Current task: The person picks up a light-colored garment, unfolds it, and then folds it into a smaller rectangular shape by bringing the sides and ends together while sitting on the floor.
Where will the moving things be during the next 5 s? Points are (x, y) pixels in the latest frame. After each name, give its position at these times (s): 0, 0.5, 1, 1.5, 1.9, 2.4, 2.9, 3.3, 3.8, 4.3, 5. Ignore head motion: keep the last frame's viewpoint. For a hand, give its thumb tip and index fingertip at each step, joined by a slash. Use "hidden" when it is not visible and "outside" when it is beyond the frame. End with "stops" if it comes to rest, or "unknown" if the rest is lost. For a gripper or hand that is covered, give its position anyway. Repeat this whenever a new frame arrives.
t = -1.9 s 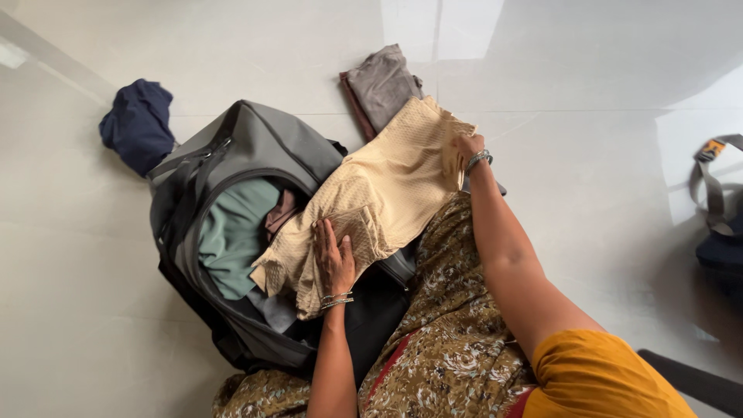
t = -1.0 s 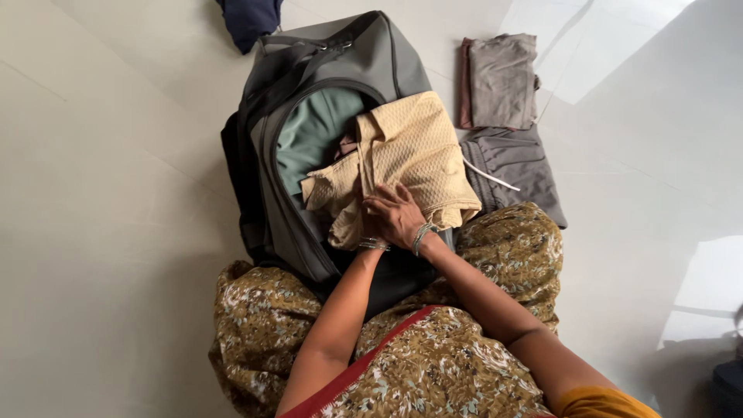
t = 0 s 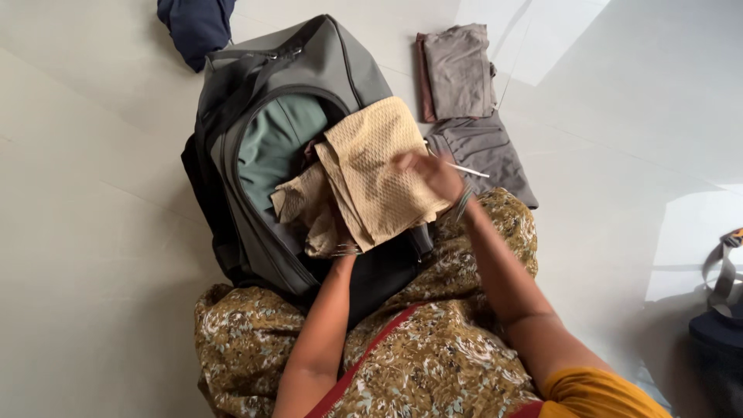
beige textured T-shirt: (371, 174) (369, 177) (388, 169) (378, 175) (381, 177) (378, 175) (390, 168) (392, 170) (389, 171) (389, 170) (421, 147)
left hand: (363, 202)/(350, 186) (332, 192)/(327, 171) (344, 187)/(331, 170) (356, 184)/(345, 167) (362, 151)/(353, 156) (360, 174)/(343, 158) (383, 187)/(359, 156) (395, 195)/(384, 169) (397, 191)/(379, 200) (403, 199)/(384, 167) (439, 193)/(423, 154)
right hand: (414, 162)/(395, 165) (424, 165)/(424, 173) (457, 145)/(457, 150) (439, 148)/(434, 148) (434, 140)/(420, 142) (427, 136)/(425, 152) (455, 127)/(434, 123) (472, 129)/(430, 123) (489, 130)/(440, 128) (481, 130)/(433, 131) (510, 128)/(496, 108)

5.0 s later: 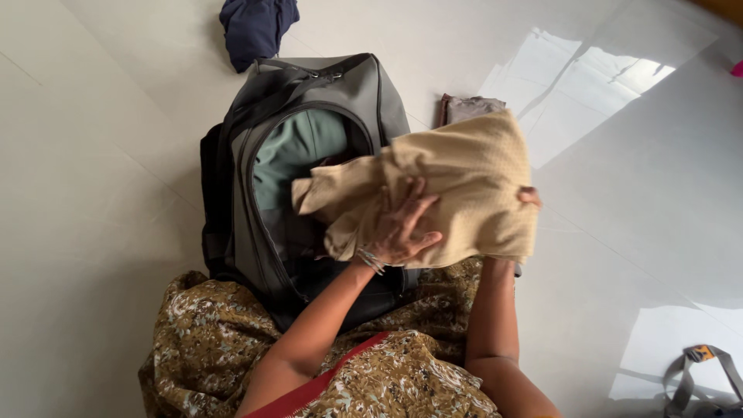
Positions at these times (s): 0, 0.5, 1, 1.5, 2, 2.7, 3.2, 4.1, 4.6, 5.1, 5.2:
beige textured T-shirt: (432, 189) (431, 205) (392, 189) (364, 191) (364, 199) (417, 183) (412, 173) (359, 194) (369, 191) (365, 177) (366, 179)
left hand: (438, 235)/(431, 197) (427, 228)/(418, 201) (344, 187)/(355, 178) (322, 187)/(315, 176) (340, 203)/(311, 182) (434, 138)/(431, 143) (333, 135)/(331, 126) (420, 221)/(409, 183) (416, 224)/(406, 192) (352, 185)/(362, 177) (359, 188)/(364, 179)
right hand: (516, 191)/(506, 172) (505, 204)/(503, 181) (410, 167)/(417, 125) (339, 168)/(334, 146) (414, 186)/(412, 176) (425, 185)/(418, 176) (494, 211)/(477, 193) (432, 194)/(431, 198) (451, 179)/(452, 170) (378, 206)/(372, 189) (379, 206)/(373, 189)

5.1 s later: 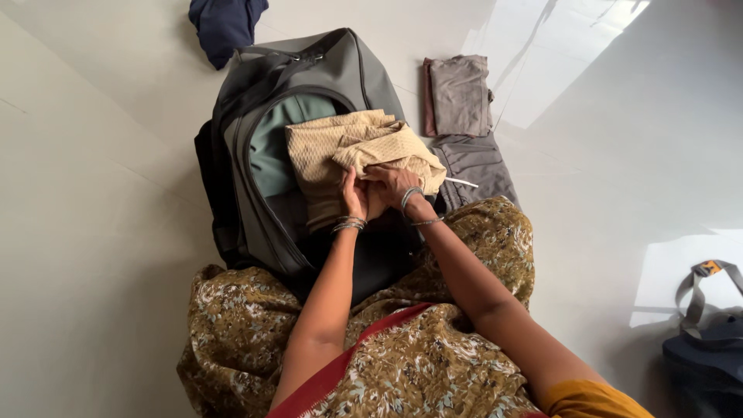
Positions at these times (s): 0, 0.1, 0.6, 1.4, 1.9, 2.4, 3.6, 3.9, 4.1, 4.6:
beige textured T-shirt: (358, 160) (359, 162) (362, 159) (367, 171) (367, 175) (383, 174) (378, 178) stops
left hand: (346, 170)/(355, 160) (354, 172)/(357, 162) (357, 172)/(364, 176) (314, 167)/(319, 163) (315, 171)/(319, 170) (346, 199)/(335, 158) (332, 192)/(322, 193) (348, 204)/(346, 178) (347, 191)/(348, 179) (342, 193)/(339, 193)
right hand: (375, 187)/(367, 171) (376, 187)/(367, 170) (376, 205)/(371, 192) (423, 203)/(420, 198) (434, 176)/(438, 168) (503, 165)/(506, 164) (468, 174)/(475, 167) (464, 184)/(464, 157) (480, 183)/(458, 158) (463, 195)/(449, 169)

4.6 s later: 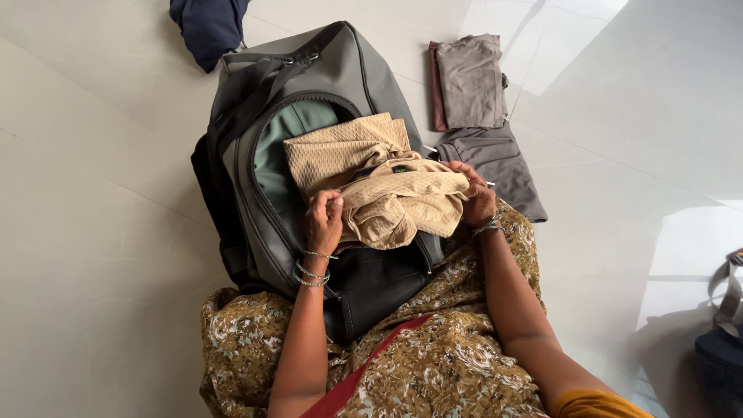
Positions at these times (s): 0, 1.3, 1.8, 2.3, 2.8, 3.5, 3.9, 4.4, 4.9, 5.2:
beige textured T-shirt: (377, 180) (382, 180) (386, 181) (376, 180) (371, 182) (393, 153) (450, 125) (402, 147) (368, 167) (385, 166)
left hand: (342, 199)/(339, 198) (349, 201)/(349, 194) (333, 191)/(337, 191) (317, 187)/(334, 182) (338, 208)/(325, 231) (306, 148)/(313, 139) (278, 103)/(277, 104) (291, 88)/(275, 110) (379, 172)/(369, 147) (388, 168)/(372, 163)
right hand: (469, 193)/(453, 166) (481, 153)/(473, 144) (482, 131)/(471, 140) (486, 149)/(462, 157) (470, 161)/(468, 182) (516, 115)/(505, 107) outside (533, 20)/(547, 51) (392, 187)/(384, 172) (388, 201)/(386, 186)

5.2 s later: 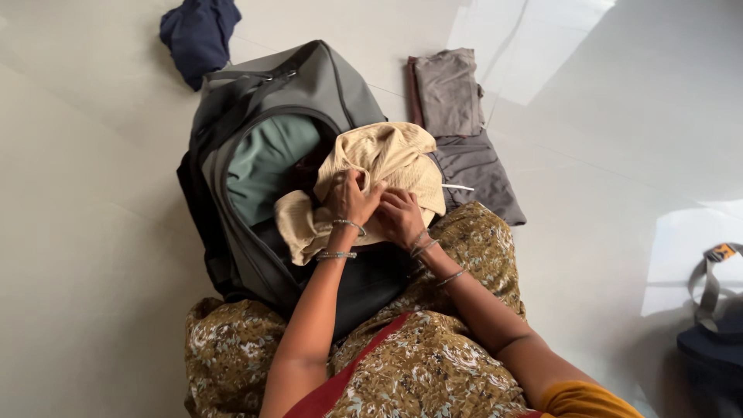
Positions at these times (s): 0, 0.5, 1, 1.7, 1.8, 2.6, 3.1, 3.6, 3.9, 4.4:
beige textured T-shirt: (374, 180) (379, 185) (379, 184) (374, 175) (374, 177) (375, 182) (377, 173) (376, 175) (377, 174) (386, 200)
left hand: (377, 181)/(362, 177) (359, 131)/(356, 124) (319, 172)/(313, 176) (352, 193)/(361, 184) (339, 199)/(346, 192) (329, 191)/(323, 190) (370, 200)/(363, 191) (369, 211)/(371, 192) (383, 222)/(382, 201) (408, 257)/(403, 265)
right hand: (378, 214)/(375, 199) (432, 198)/(434, 188) (447, 185)/(447, 180) (384, 183)/(381, 178) (386, 180)/(383, 178) (395, 149)/(400, 138) (378, 187)/(389, 166) (382, 210)/(385, 199) (394, 209)/(387, 203) (409, 142)/(402, 130)

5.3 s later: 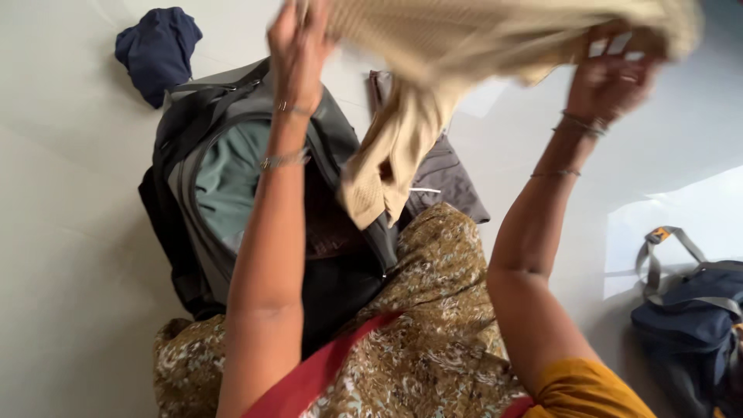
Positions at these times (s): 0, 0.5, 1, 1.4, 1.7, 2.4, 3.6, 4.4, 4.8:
beige textured T-shirt: (464, 52) (465, 146) (543, 62) (350, 182) (348, 188) (360, 199) (364, 194) stops
left hand: (314, 19)/(319, 25) (347, 59)/(341, 75) unknown
right hand: (653, 60)/(645, 34) (613, 120)/(599, 111) (657, 115)/(672, 80) (331, 283)/(315, 264) (406, 163)/(400, 151) (439, 180)/(448, 186) (475, 144)/(483, 138) (505, 187)/(509, 186) (509, 194)/(513, 183)

